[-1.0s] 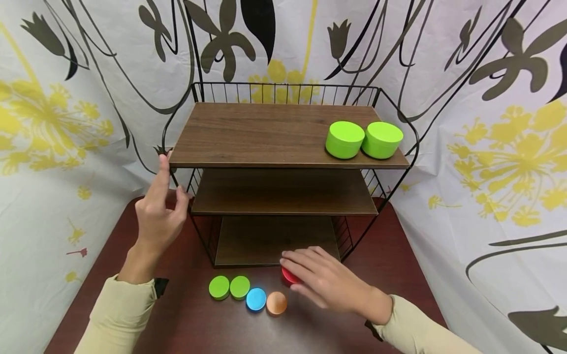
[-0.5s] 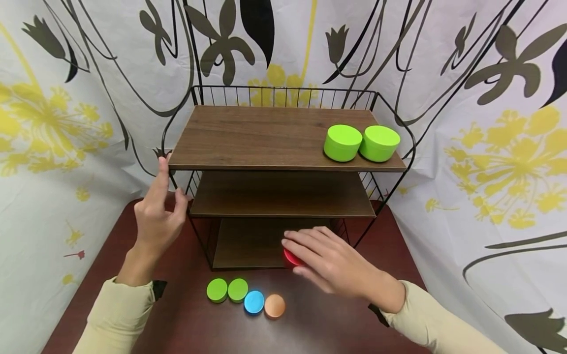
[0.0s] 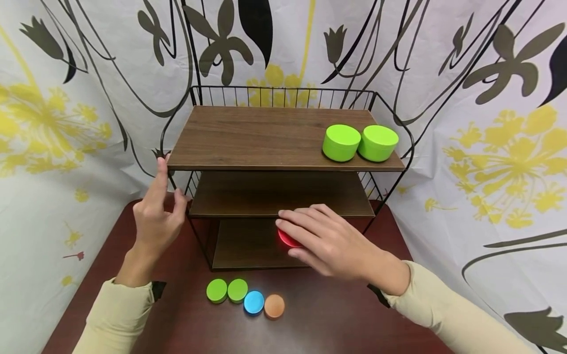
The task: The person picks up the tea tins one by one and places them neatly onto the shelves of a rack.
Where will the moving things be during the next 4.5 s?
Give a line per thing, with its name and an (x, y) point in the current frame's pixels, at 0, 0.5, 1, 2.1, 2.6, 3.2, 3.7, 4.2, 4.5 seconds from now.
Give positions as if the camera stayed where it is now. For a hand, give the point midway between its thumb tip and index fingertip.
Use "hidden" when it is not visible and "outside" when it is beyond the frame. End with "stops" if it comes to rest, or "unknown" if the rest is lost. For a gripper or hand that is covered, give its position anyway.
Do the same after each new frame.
red round tea tin: (291, 235) (296, 219) (292, 208) (299, 158) (302, 147) stops
right hand: (287, 239) (292, 223) (291, 207) (293, 156) (297, 147) (298, 146) (298, 146) (301, 140) (313, 133)

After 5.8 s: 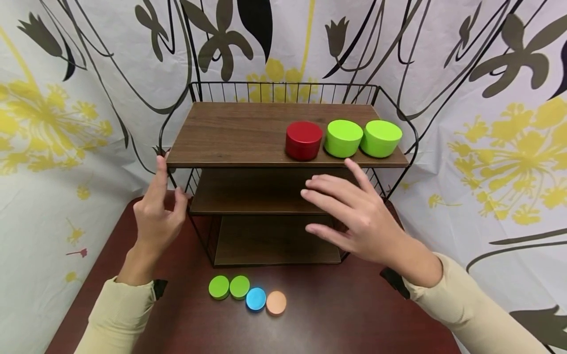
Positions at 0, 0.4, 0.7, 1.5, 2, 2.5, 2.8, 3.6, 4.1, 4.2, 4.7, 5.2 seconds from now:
right hand: (309, 210) (295, 237) (290, 247) (279, 288) (279, 303) (277, 306) (276, 308) (276, 307) (277, 309) (278, 310) (278, 311) (279, 305)

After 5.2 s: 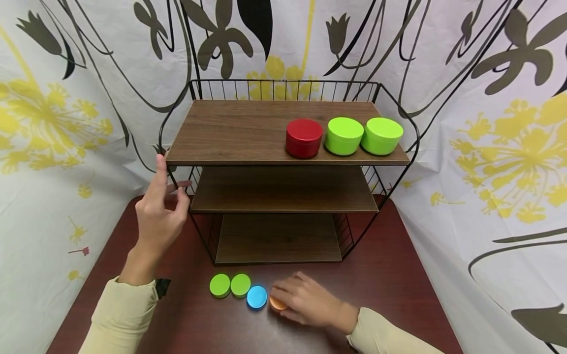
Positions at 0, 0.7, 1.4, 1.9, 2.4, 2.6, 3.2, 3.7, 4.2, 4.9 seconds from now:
orange round tea tin: (279, 300) (278, 294) (288, 265) (288, 256) (283, 249) (281, 245) (273, 225) (266, 200) (262, 170) (264, 144)
right hand: (280, 303) (279, 299) (288, 269) (287, 259) (283, 251) (281, 248) (272, 229) (265, 204) (258, 175) (261, 145)

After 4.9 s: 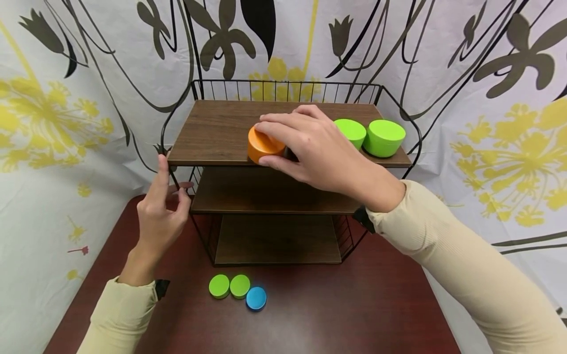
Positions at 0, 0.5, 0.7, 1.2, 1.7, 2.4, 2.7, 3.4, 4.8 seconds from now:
right hand: (263, 146) (265, 140) (265, 139) (267, 138) (271, 140) (271, 201) (269, 230) (263, 265) (260, 300)

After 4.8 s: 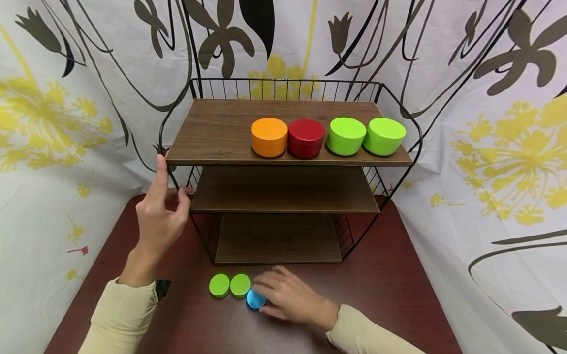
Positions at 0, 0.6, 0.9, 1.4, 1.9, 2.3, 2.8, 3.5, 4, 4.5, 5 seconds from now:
blue round tea tin: (256, 298) (256, 298) (256, 298) (257, 299) (256, 297) (258, 296) (259, 294) (255, 289) (257, 282) (258, 261) (254, 250)
right hand: (260, 299) (257, 307) (257, 308) (256, 309) (255, 305) (257, 303) (257, 301) (253, 296) (255, 288) (256, 269) (254, 260)

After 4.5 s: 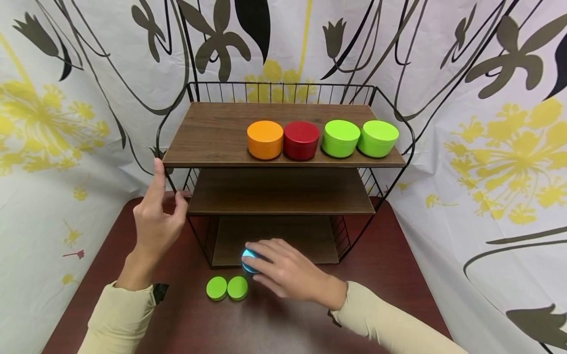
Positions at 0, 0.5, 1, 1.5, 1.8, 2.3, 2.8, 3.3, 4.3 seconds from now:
blue round tea tin: (253, 261) (251, 250) (247, 238) (246, 227) (242, 218) (237, 205) (234, 185) (229, 164) (228, 144)
right hand: (252, 270) (251, 261) (248, 251) (246, 240) (243, 231) (237, 216) (232, 197) (226, 171) (222, 146)

